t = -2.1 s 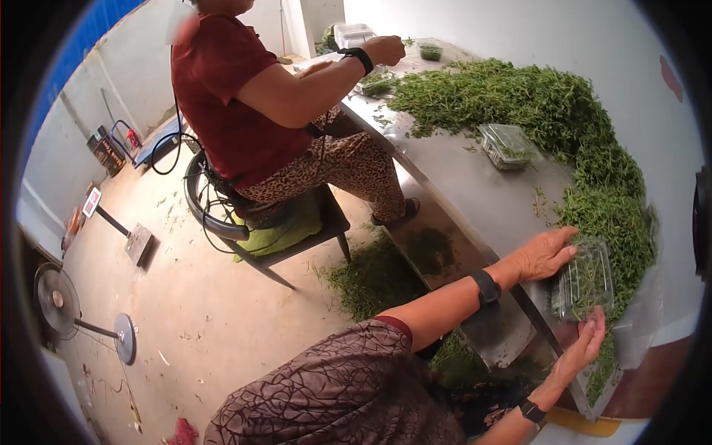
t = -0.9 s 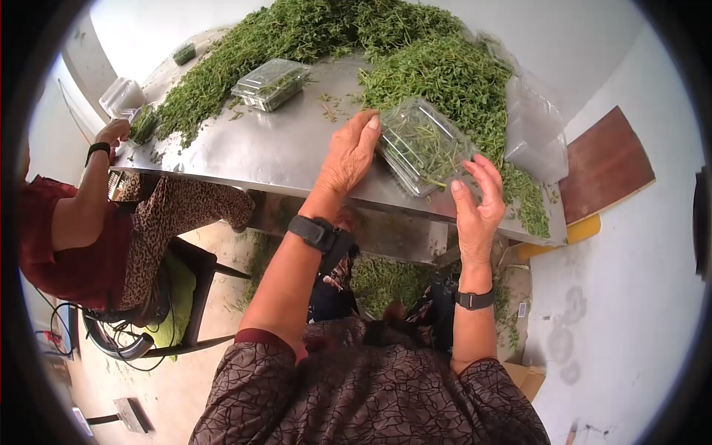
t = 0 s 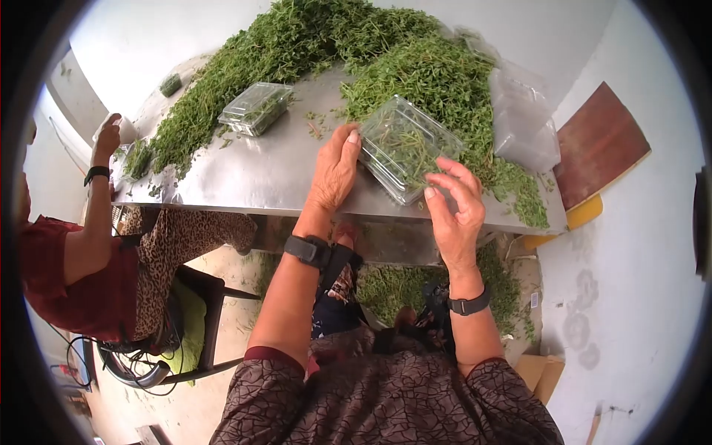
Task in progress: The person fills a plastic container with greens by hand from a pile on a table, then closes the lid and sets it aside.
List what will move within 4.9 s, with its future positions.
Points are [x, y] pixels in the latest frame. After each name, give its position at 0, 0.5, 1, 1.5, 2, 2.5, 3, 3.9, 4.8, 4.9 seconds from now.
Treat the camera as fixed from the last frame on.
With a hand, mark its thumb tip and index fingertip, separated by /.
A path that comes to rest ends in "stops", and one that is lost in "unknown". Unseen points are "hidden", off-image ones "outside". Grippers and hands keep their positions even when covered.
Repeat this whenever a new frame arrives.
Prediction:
clear plastic clamshell container of greens: [407, 149] [410, 155] [408, 160] [408, 160] [405, 161] [407, 158] [401, 158] [392, 157] stops
leafy sprig with reddish stem: hidden hidden hidden hidden hidden [474, 158] [468, 161] [449, 162] [447, 166] [446, 168]
left hand: [357, 133]/[355, 128] [364, 136]/[362, 127] [367, 137]/[370, 126] [365, 137]/[369, 130] [356, 137]/[362, 131] [361, 136]/[365, 125] [353, 143]/[359, 133] [345, 136]/[352, 129] stops
right hand: [429, 193]/[433, 180] [444, 172]/[450, 160] [460, 176]/[464, 169] [477, 153]/[482, 131] [479, 149]/[478, 150] [475, 145]/[475, 153] [476, 136]/[474, 145] [452, 140]/[445, 140] [454, 146]/[447, 147] [450, 150]/[447, 154]

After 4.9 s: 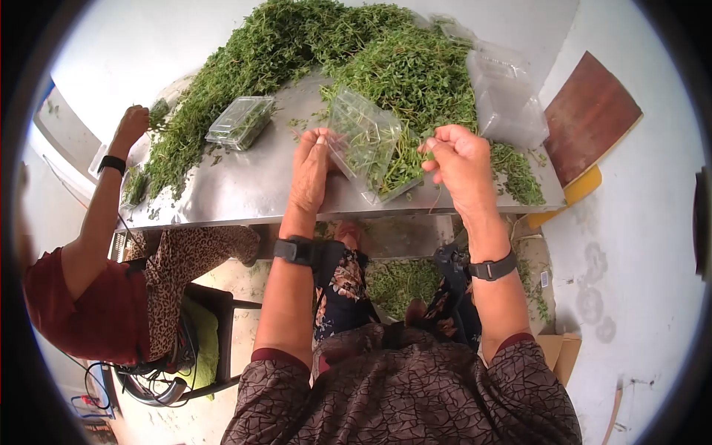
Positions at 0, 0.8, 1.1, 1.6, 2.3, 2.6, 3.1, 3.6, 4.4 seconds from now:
clear plastic clamshell container of greens: [376, 151] [385, 149] [389, 154] [387, 153] [387, 153] [388, 153] [392, 154] [393, 154] [411, 198]
left hand: [324, 134]/[334, 134] [335, 136]/[337, 139] [338, 139]/[337, 141] [336, 139]/[336, 137] [336, 138]/[343, 133] [337, 138]/[345, 135] [343, 146]/[348, 140] [348, 153]/[356, 140] [371, 198]/[364, 192]
right hand: [430, 138]/[427, 142] [425, 154]/[425, 142] [436, 161]/[439, 162] [409, 194]/[428, 165] [416, 180]/[427, 163] [420, 167]/[430, 163] [435, 161]/[432, 170] [442, 152]/[436, 166] [463, 196]/[460, 196]

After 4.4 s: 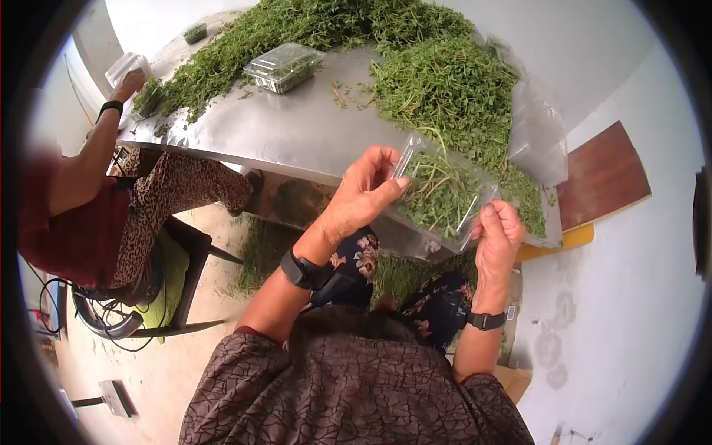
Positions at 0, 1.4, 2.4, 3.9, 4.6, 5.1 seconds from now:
clear plastic clamshell container of greens: [442, 191] [380, 142] [381, 145] [376, 136] stops
left hand: [408, 179]/[400, 171] [394, 141]/[399, 114] [394, 135]/[392, 111] [366, 157]/[360, 100] [369, 173]/[369, 117] [355, 140]/[348, 98]
right hand: [487, 205]/[483, 205] [443, 157]/[449, 140] [484, 147]/[491, 135] [403, 182]/[410, 161] [408, 179]/[412, 161] [472, 143]/[476, 126]

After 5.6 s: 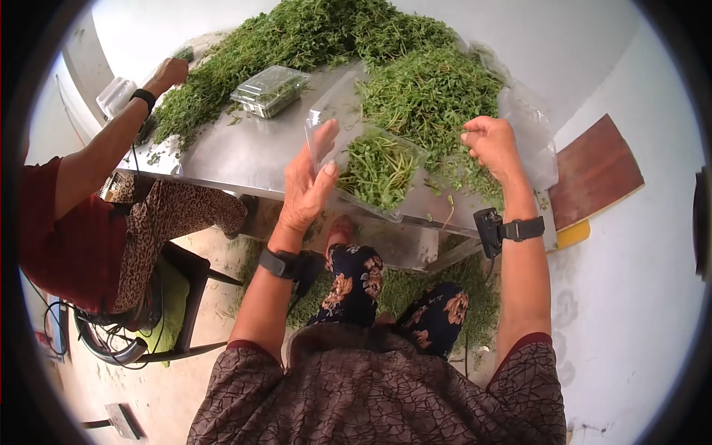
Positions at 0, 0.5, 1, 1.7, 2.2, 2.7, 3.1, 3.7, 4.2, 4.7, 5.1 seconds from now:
clear plastic clamshell container of greens: [375, 167] [374, 166] [376, 167] [385, 170] [380, 184] [374, 257] [364, 298] [347, 303] [353, 298] [356, 301] [360, 309]
leafy sprig with pale green stem: hidden hidden hidden hidden hidden [390, 285] [390, 285] [390, 285] [381, 317] [391, 308] [400, 301]
left hand: [334, 160]/[330, 122] [337, 162]/[323, 117] [337, 165]/[321, 116] [375, 210]/[361, 145] [369, 217]/[347, 168] [344, 224]/[339, 214] [335, 261]/[339, 264] [316, 271]/[328, 266] [321, 269]/[330, 264] [327, 273]/[335, 270] [334, 280]/[343, 276]
right hand: [461, 134]/[461, 131] [430, 128]/[424, 126] [424, 184]/[435, 172] [415, 207]/[416, 185] [420, 207]/[418, 191] [424, 255]/[411, 237] [409, 283]/[394, 272] [406, 323]/[401, 305] [400, 322]/[399, 313] [403, 323]/[408, 324] [407, 322]/[413, 322]

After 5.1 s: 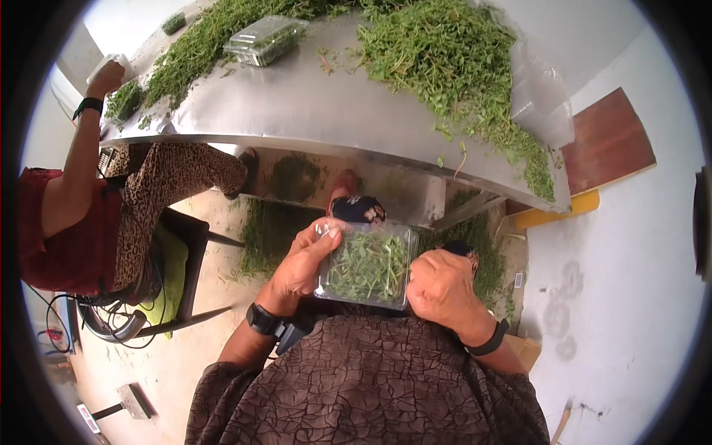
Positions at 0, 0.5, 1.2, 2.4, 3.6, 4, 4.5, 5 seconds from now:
clear plastic clamshell container of greens: [365, 265] [353, 259] [356, 261] [381, 288] [385, 291] stops
leafy sprig with pale green stem: [409, 255] [422, 245] hidden hidden hidden hidden hidden hidden
left hand: [337, 233]/[346, 228] [318, 227]/[331, 222] [326, 234]/[337, 224] [360, 282]/[363, 257] [349, 275]/[353, 268] [348, 271]/[352, 268] [349, 270]/[352, 268] [352, 268]/[358, 264]
right hand: [416, 280]/[423, 280] [466, 242]/[466, 245] [407, 235]/[415, 220] [429, 271]/[432, 265] [436, 287]/[438, 282] [434, 287]/[439, 284] [431, 284]/[437, 284] [433, 280]/[435, 280]

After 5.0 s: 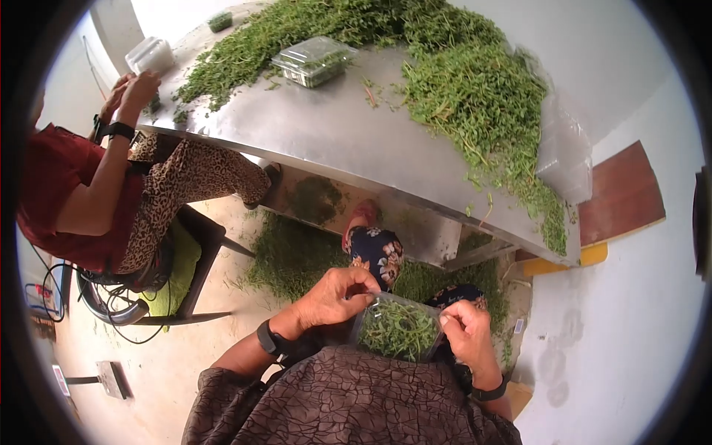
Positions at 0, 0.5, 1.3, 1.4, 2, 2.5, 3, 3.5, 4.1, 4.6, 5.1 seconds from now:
clear plastic clamshell container of greens: [397, 328] [398, 326] [435, 177] [430, 143] [374, 86] [347, 81] stops
left hand: [370, 299]/[376, 296] [371, 297]/[372, 297] [367, 282]/[369, 282] [368, 287]/[367, 283] [362, 285]/[365, 281] [360, 285]/[363, 283] [366, 284]/[367, 283] [367, 285]/[367, 285] [371, 282]/[366, 282] [381, 275]/[371, 278] [381, 275]/[379, 275]
right hand: [444, 319]/[446, 319] [440, 314]/[441, 313] [508, 191]/[498, 196] [498, 158]/[489, 163] [400, 93]/[395, 100] [354, 111]/[353, 127] [420, 266]/[421, 280] [433, 321]/[432, 320] [431, 311]/[432, 312] stops

